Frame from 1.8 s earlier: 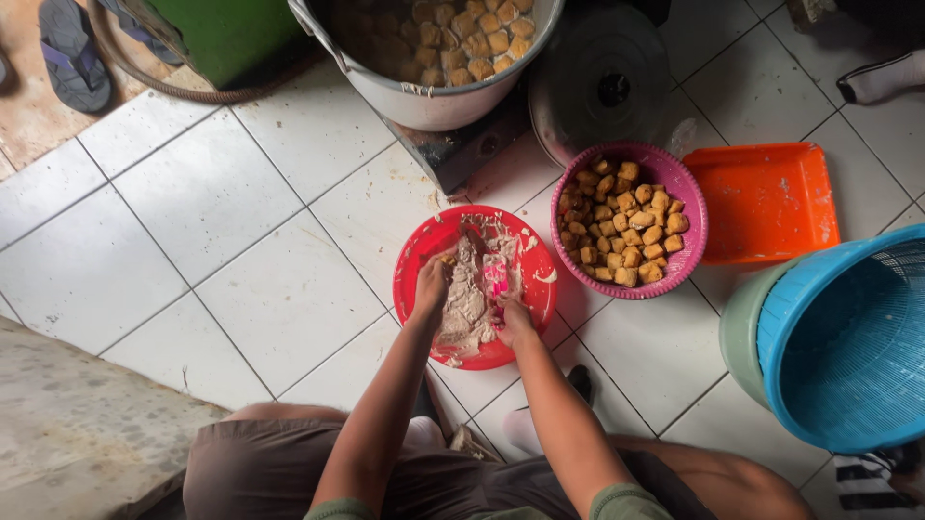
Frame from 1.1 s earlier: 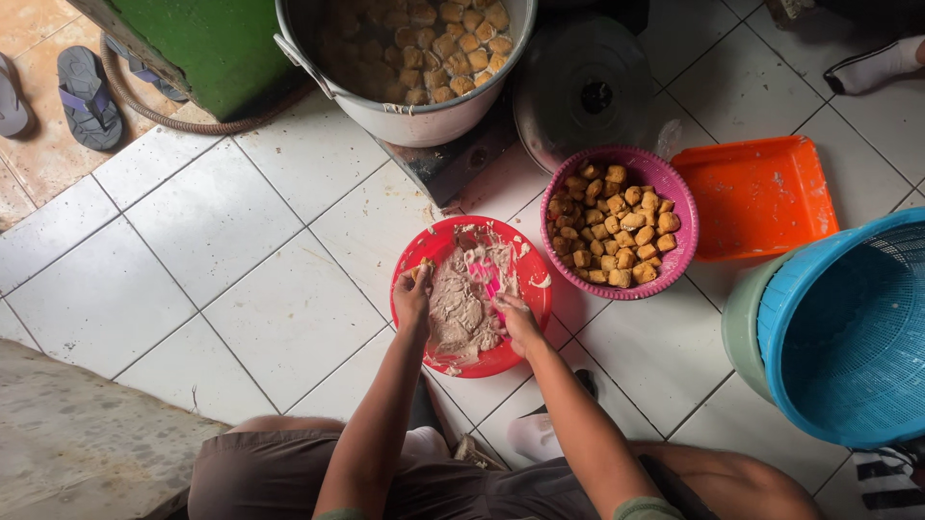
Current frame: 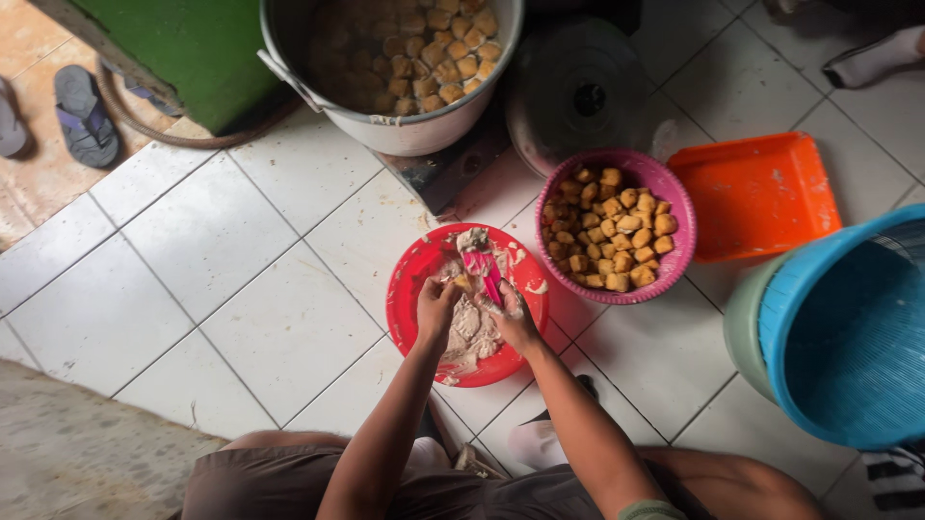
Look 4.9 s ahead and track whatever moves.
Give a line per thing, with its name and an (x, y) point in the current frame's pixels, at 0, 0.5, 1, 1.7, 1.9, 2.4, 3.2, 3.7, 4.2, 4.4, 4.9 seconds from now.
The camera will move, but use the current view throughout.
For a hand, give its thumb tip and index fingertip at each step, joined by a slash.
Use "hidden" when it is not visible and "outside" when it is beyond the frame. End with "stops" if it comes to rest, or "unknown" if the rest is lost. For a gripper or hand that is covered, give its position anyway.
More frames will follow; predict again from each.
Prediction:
pink spatula: (488, 274) (526, 253) (529, 256) (525, 271) (518, 262) (509, 280) (678, 244) (636, 209) (571, 247) (514, 287) (489, 287)
fried tofu cube: (460, 283) (476, 233) (501, 235) (468, 217) (480, 233) (472, 216) hidden hidden hidden hidden hidden
fried tofu cube: hidden hidden hidden hidden hidden hidden hidden hidden (524, 264) (465, 258) (439, 271)
left hand: (458, 279)/(453, 276) (474, 238)/(474, 237) (498, 277)/(490, 217) (460, 228)/(466, 189) (464, 240)/(481, 206) (485, 228)/(476, 209) (469, 245)/(461, 228) (522, 330)/(526, 317) (529, 272)/(535, 258) (466, 261)/(462, 252) (443, 265)/(438, 273)
right hand: (476, 297)/(478, 286) (533, 275)/(518, 285) (545, 276)/(538, 252) (552, 290)/(549, 264) (545, 294)/(539, 264) (518, 296)/(502, 286) (636, 247)/(633, 250) (628, 224)/(642, 217) (544, 281)/(546, 280) (516, 314)/(519, 308) (486, 297)/(479, 287)

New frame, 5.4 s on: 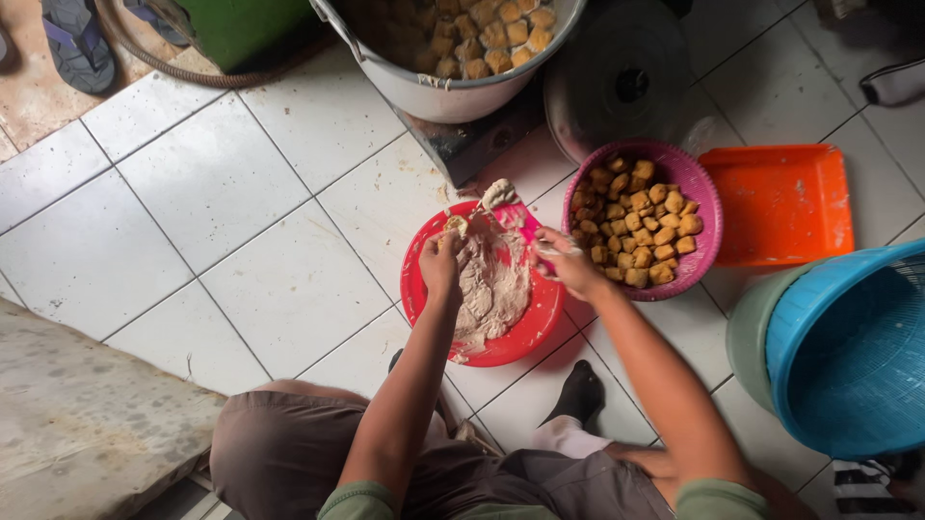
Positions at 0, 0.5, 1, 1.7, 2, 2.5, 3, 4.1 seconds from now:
pink spatula: (520, 221) (600, 225) (614, 212) (576, 247) (568, 230) (666, 226) (730, 226) (511, 268)
fried tofu cube: (455, 227) (556, 209) (555, 213) (530, 201) (517, 191) outside hidden hidden
left hand: (453, 227)/(450, 228) (555, 222)/(556, 205) (556, 255)/(553, 192) (533, 214)/(539, 176) (524, 210)/(520, 181) outside (579, 212)/(587, 199) (423, 238)/(428, 246)
right hand: (530, 243)/(526, 246) (628, 252)/(613, 241) (644, 241)/(643, 214) (622, 269)/(618, 240) (602, 254)/(593, 234) (680, 265)/(652, 247) (734, 263)/(695, 259) (515, 282)/(510, 276)

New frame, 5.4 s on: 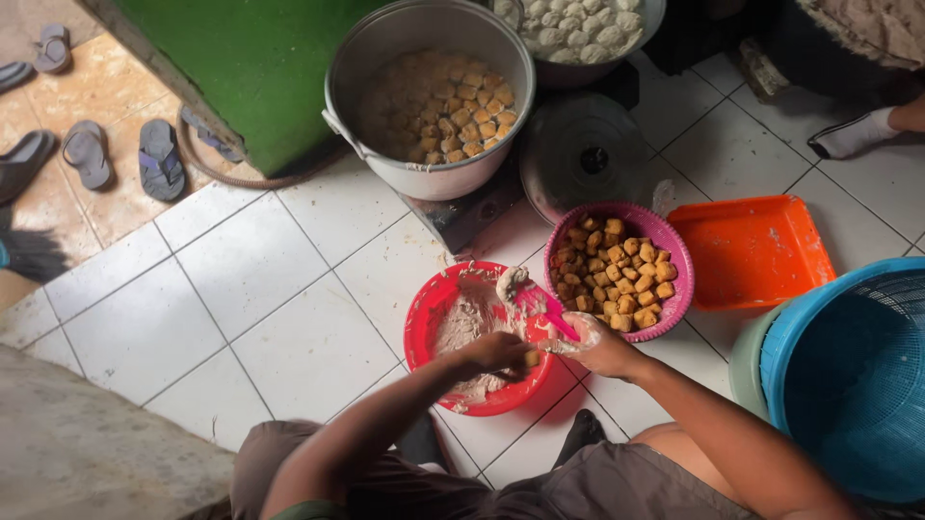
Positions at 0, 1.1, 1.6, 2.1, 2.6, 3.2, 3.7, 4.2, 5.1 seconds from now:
pink spatula: (541, 303) (537, 298) (552, 282) (565, 285) (534, 320) (607, 287) (664, 273) (589, 285) (493, 316)
fried tofu cube: (530, 357) (481, 286) (516, 283) (480, 272) (497, 283) (449, 130) hidden hidden hidden
left hand: (529, 346)/(527, 362) (477, 293)/(479, 294) (514, 314)/(507, 280) (483, 282)/(483, 252) (506, 291)/(488, 255) (466, 134)/(447, 99) (576, 306)/(578, 278) (571, 316)/(552, 313) (402, 322)/(404, 323)
right hand: (546, 342)/(555, 320) (560, 322)/(550, 340) (579, 302)/(573, 282) (591, 304)/(585, 286) (554, 340)/(535, 329) (627, 314)/(594, 328) (678, 304)/(643, 315) (589, 332)/(582, 331) (489, 323)/(482, 325)

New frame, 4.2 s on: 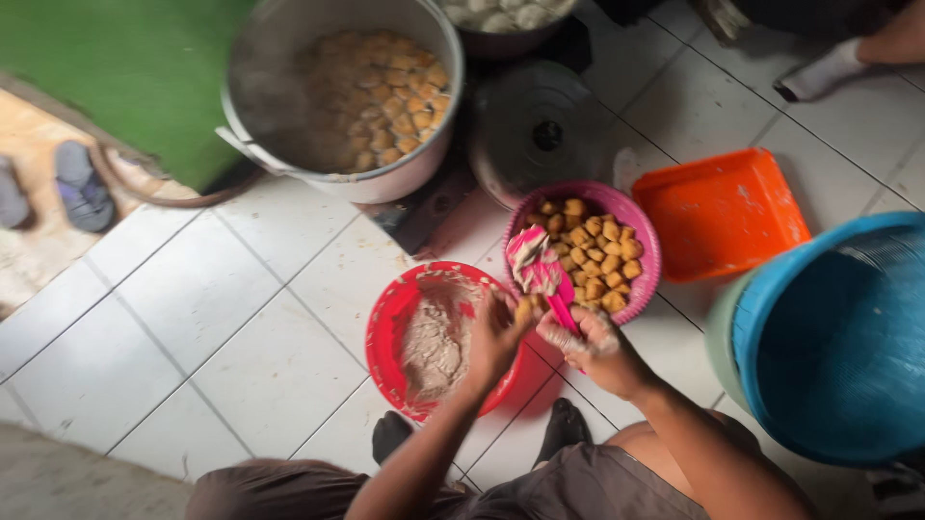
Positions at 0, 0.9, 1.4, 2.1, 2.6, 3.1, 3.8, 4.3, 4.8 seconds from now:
pink spatula: (546, 279) (462, 310) (449, 320) (508, 289) (500, 285) (495, 290) (519, 282) (486, 327) (529, 312)
fried tofu cube: (526, 308) hidden hidden (493, 349) (452, 285) (456, 295) (440, 277) (438, 287) (363, 150)
left hand: (535, 309)/(516, 307) (366, 329)/(370, 329) (381, 329)/(386, 328) (512, 345)/(500, 341) (436, 293)/(441, 292) (449, 315)/(437, 278) (444, 291)/(430, 268) (445, 301)/(432, 283) (349, 163)/(355, 155)
right hand: (550, 331)/(544, 329) (458, 317)/(452, 320) (451, 318)/(445, 325) (511, 347)/(518, 333) (523, 314)/(522, 327) (536, 312)/(520, 288) (551, 303)/(541, 280) (515, 346)/(496, 353) (560, 334)/(539, 354)

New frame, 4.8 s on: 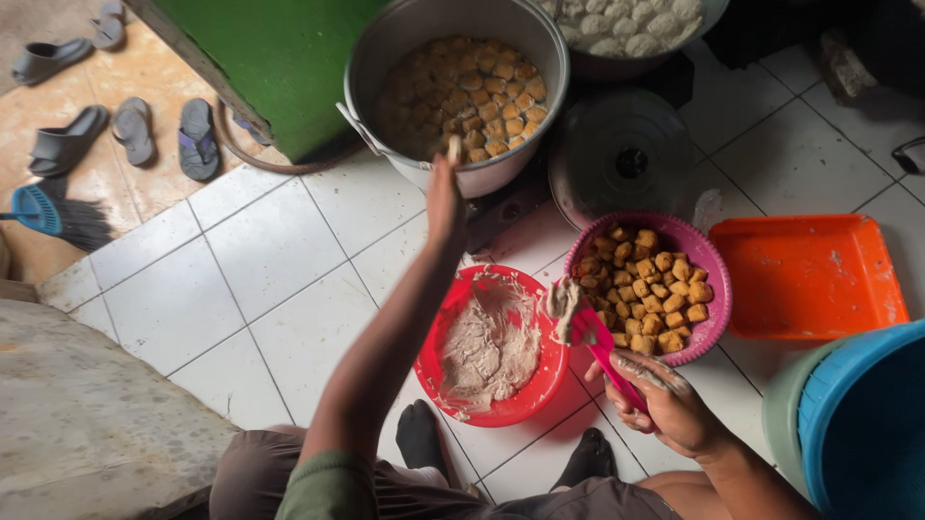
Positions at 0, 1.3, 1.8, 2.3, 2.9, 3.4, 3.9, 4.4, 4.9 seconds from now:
pink spatula: (590, 334) (645, 295) (612, 293) (616, 293) (615, 297) (563, 320) (569, 308) (633, 285) (675, 266)
fried tofu cube: hidden (600, 332) (569, 336) (566, 297) (572, 289) (534, 269) (524, 270) (489, 122) hidden
left hand: (440, 158)/(445, 152) (582, 332)/(590, 331) (582, 342)/(581, 333) (563, 281)/(568, 283) (579, 319)/(567, 257) (529, 285)/(537, 250) (532, 289)/(523, 258) (468, 143)/(443, 121) (524, 323)/(530, 314)
right hand: (619, 362)/(592, 377) (619, 357)/(627, 344) (600, 350)/(599, 335) (637, 328)/(609, 337) (641, 329)/(641, 303) (610, 345)/(605, 321) (607, 348)/(587, 344) (644, 337)/(618, 330) (650, 299)/(655, 294)

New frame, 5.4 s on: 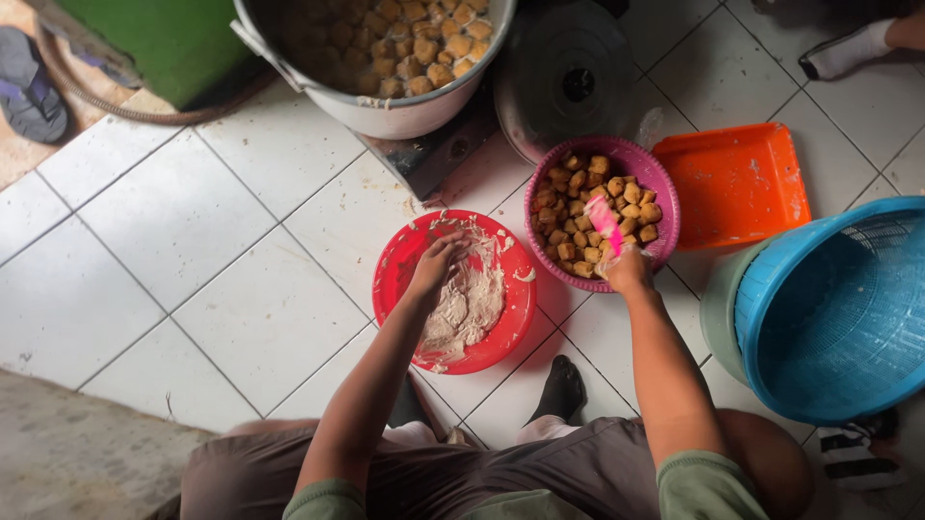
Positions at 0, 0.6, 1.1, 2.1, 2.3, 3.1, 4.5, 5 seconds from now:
pink spatula: (607, 224) (486, 267) (459, 277) (508, 246) (493, 255) (503, 247) (629, 212) (566, 222)
fried tofu cube: hidden hidden (414, 257) (471, 264) (447, 233) (458, 225) hidden hidden
left hand: (459, 242)/(467, 232) (438, 245)/(451, 250) (424, 250)/(429, 244) (472, 259)/(475, 264) (443, 235)/(448, 239) (467, 238)/(464, 217) (472, 107)/(465, 111) (487, 277)/(495, 280)
right hand: (591, 260)/(604, 252) (473, 288)/(469, 283) (458, 277)/(452, 280) (496, 276)/(495, 274) (505, 274)/(487, 284) (526, 269)/(524, 249) (600, 232)/(589, 227) (548, 249)/(556, 243)

